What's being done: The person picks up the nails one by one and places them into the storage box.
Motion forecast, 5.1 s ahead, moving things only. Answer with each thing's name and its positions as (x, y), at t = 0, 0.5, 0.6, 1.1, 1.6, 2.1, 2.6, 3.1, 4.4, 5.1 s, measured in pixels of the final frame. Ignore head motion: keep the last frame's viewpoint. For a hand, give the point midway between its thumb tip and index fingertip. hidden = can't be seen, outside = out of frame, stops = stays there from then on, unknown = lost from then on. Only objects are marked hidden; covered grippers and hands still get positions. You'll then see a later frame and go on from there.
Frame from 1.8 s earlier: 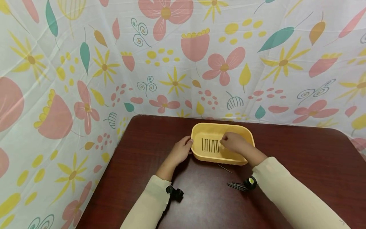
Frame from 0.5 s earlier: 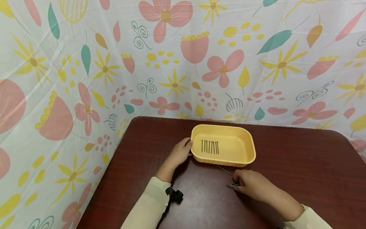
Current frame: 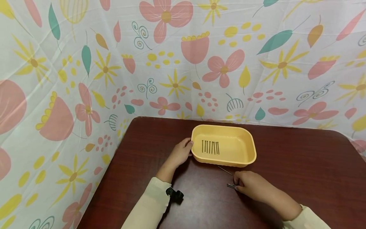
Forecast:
dark metal nail: hidden hidden hidden (235, 169) (230, 152) (228, 145) (222, 148) stops
right hand: (241, 187) (241, 185) (241, 184) (239, 170) (235, 150) (233, 143) (230, 145) (229, 146) stops

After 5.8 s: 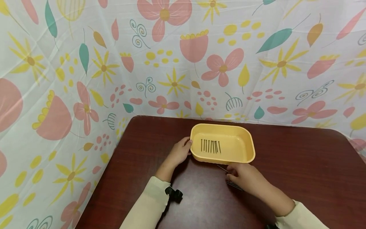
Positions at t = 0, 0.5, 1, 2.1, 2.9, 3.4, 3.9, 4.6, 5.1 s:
dark metal nail: (223, 169) (224, 169) (222, 175) (225, 142) (225, 145) (225, 145) (223, 146) stops
right hand: (232, 175) (236, 176) (238, 178) (235, 150) (235, 150) (234, 149) (233, 150) (230, 149) (231, 142)

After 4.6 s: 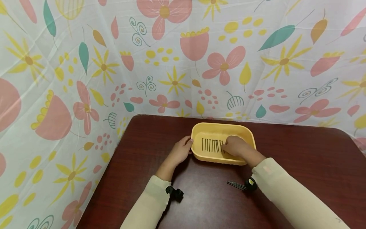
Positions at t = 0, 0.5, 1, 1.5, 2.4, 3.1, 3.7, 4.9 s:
dark metal nail: hidden hidden hidden hidden hidden (244, 177) (241, 155) (231, 142)
right hand: (231, 149) (232, 142) (237, 165) (242, 183) (246, 185) (246, 180) (244, 157) (239, 141)

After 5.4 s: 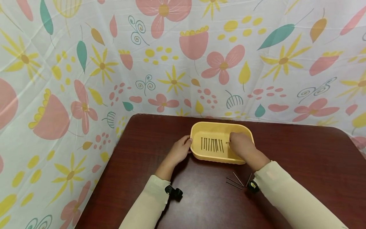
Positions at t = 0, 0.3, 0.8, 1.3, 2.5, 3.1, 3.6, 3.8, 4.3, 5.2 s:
dark metal nail: (249, 179) (249, 179) (249, 179) (249, 179) (249, 179) (249, 179) (248, 183) (248, 182) (247, 183) (244, 167)
right hand: (238, 143) (238, 146) (236, 147) (232, 147) (234, 144) (244, 173) (252, 183) (253, 183) (256, 184) (253, 171)

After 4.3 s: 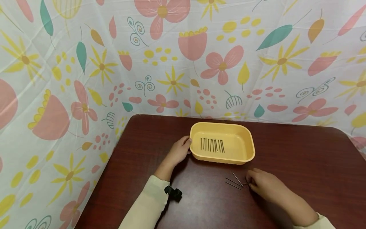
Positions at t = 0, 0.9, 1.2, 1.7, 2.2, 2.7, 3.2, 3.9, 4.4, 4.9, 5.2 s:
dark metal nail: (246, 183) (243, 168) (240, 156) (234, 144) (229, 142) (225, 145) stops
right hand: (255, 184) (252, 171) (248, 159) (241, 144) (236, 143) (234, 144) (235, 145) (234, 145) (233, 145) (233, 141) (235, 140)

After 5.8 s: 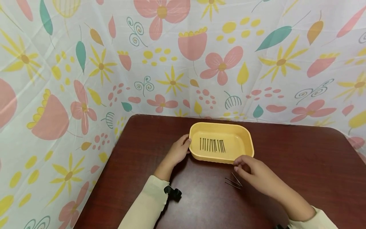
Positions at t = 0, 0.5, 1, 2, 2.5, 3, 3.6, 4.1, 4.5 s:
dark metal nail: (237, 179) (237, 179) (236, 178) (239, 173) (244, 166) (239, 153) (234, 140) (230, 141) (229, 143)
right hand: (239, 168) (245, 179) (244, 179) (247, 178) (248, 169) (244, 153) (240, 140) stops

